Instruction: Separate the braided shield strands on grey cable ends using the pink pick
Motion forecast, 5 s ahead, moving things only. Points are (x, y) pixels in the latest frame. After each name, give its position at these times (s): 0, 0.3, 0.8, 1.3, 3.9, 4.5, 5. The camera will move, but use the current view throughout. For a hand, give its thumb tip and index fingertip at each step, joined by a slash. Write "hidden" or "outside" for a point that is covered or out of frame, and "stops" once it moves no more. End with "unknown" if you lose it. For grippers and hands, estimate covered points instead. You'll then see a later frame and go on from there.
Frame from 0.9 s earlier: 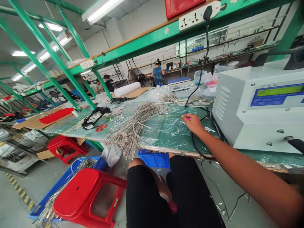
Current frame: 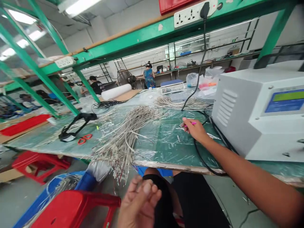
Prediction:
pink-handled pick: (193, 124) (191, 124) (188, 142) (181, 147) hidden hidden hidden
right hand: (180, 123)/(180, 121) (179, 123)/(179, 123) (176, 140)/(170, 144) (168, 147)/(169, 155) unknown

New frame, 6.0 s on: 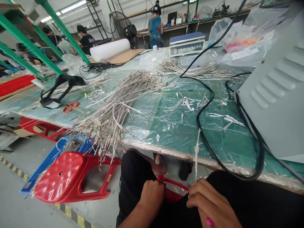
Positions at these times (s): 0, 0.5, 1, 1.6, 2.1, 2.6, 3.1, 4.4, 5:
pink-handled pick: (209, 221) hidden hidden (233, 145) (223, 153) (218, 150) (212, 156) (216, 151) (213, 153)
grey braided-shield cable: (196, 171) (177, 161) (178, 124) (184, 128) (187, 131) (187, 132) (187, 132) (185, 133) (185, 133)
left hand: (165, 191)/(163, 189) (180, 151)/(178, 143) (180, 123)/(182, 126) (189, 129)/(188, 130) (193, 132)/(191, 134) (191, 134)/(191, 135) (190, 134)/(191, 134) (185, 135)/(183, 127) (185, 134)/(180, 124)

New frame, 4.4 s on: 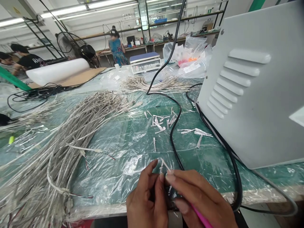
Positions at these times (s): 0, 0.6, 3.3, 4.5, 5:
pink-handled pick: (199, 215) (197, 212) (198, 218) (197, 217) (196, 205)
left hand: (161, 176)/(157, 162) (161, 175)/(153, 160) (162, 173)/(164, 169) (165, 176)/(164, 171) (172, 174)/(171, 177)
right hand: (180, 197)/(167, 179) (179, 197)/(167, 185) (180, 197)/(168, 189) (178, 196)/(166, 183) (180, 186)/(170, 172)

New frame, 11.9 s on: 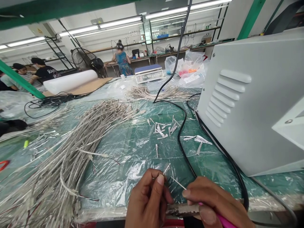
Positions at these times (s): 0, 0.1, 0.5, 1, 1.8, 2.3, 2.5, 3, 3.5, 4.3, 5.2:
pink-handled pick: hidden (216, 218) (207, 216) (206, 217) (212, 201) (211, 219) (209, 217) (208, 213) (218, 218) (210, 219) (207, 218)
left hand: (166, 174)/(166, 188) (166, 174)/(166, 189) (168, 174)/(168, 187) (168, 174)/(168, 187) (163, 178)/(164, 195) (167, 176)/(166, 192) (167, 176)/(167, 192) (167, 176)/(166, 193) (164, 176)/(164, 193) (165, 176)/(165, 193) (166, 175)/(167, 192)

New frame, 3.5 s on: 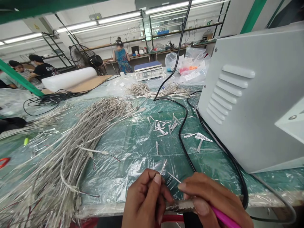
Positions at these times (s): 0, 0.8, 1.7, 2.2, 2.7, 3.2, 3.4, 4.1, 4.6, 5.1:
pink-handled pick: (219, 214) (211, 215) (207, 214) (201, 195) (206, 214) (207, 209) (203, 196) (204, 213) (203, 209) (204, 213)
left hand: (164, 173)/(164, 190) (166, 172)/(165, 189) (166, 172)/(167, 188) (162, 174)/(162, 183) (164, 174)/(166, 190) (165, 175)/(168, 189) (166, 176)/(168, 190) (164, 179)/(169, 183) (165, 179)/(169, 181) (166, 179)/(167, 180)
right hand: (193, 198)/(182, 190) (188, 196)/(177, 193) (186, 195)/(174, 191) (185, 181)/(177, 171) (185, 198)/(173, 192) (186, 189)/(176, 183) (187, 181)/(177, 169) (184, 198)/(175, 194) (184, 192)/(173, 189) (183, 195)/(173, 194)

